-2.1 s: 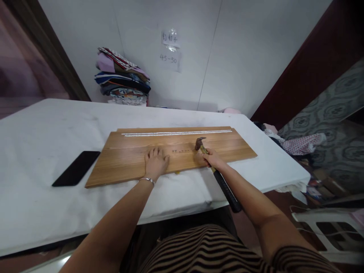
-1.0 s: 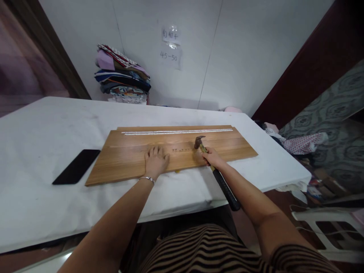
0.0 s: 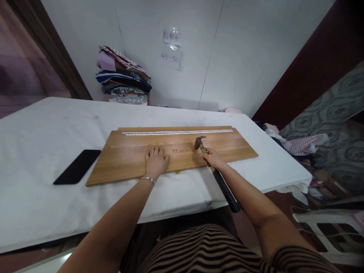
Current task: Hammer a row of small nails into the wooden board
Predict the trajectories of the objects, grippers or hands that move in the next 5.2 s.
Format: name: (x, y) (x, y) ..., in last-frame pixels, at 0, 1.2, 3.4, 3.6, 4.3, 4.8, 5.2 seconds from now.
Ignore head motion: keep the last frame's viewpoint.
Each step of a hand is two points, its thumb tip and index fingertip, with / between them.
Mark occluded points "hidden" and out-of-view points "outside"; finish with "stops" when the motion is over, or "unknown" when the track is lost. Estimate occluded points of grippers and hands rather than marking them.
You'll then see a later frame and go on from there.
claw hammer with black and yellow handle: (214, 171) (214, 170) (212, 165) (201, 160) (183, 163) (177, 170) (183, 172)
left hand: (167, 155)/(163, 150) (167, 155)/(163, 150) (176, 155)/(177, 155) (197, 147)/(196, 146) (190, 143)/(188, 144) (186, 152)/(184, 157) (192, 152)/(190, 160)
right hand: (201, 155)/(203, 153) (201, 154)/(204, 154) (200, 147)/(202, 148) (197, 141)/(198, 140) (191, 141)/(186, 137) (210, 140)/(212, 137) (210, 142)/(211, 140)

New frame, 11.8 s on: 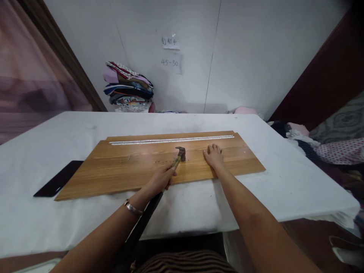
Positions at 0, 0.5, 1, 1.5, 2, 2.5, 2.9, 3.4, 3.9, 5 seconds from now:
claw hammer with black and yellow handle: (162, 189) (162, 188) (164, 187) (164, 187) (163, 185) (170, 180) (183, 183) (199, 187) (200, 187) (197, 187)
left hand: (176, 166)/(176, 172) (177, 166)/(175, 173) (177, 166)/(175, 173) (177, 165)/(175, 173) (176, 162)/(175, 169) (179, 163)/(181, 154) (195, 189)/(199, 179) (155, 168)/(155, 163) stops
right hand: (205, 150)/(208, 148) (205, 150)/(208, 148) (205, 151)/(208, 148) (205, 150)/(207, 148) (204, 151)/(207, 149) (197, 153)/(193, 153) unknown

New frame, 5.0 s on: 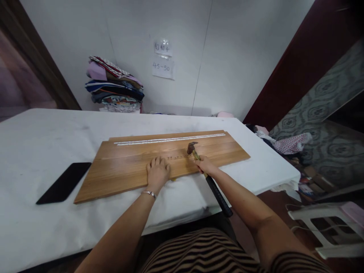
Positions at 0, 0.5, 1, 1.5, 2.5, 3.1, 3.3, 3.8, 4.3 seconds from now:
left hand: (168, 165)/(165, 161) (168, 165)/(166, 161) (167, 165)/(165, 161) (167, 165)/(165, 161) (165, 164)/(166, 167) (166, 163)/(165, 169) (166, 163)/(166, 169) (151, 159)/(150, 157) (151, 163)/(151, 159)

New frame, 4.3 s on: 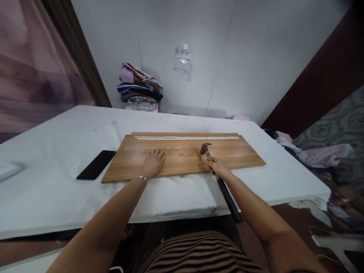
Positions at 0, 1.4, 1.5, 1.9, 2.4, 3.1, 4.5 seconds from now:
left hand: (164, 158)/(164, 154) (161, 162)/(161, 165) (160, 162)/(161, 165) stops

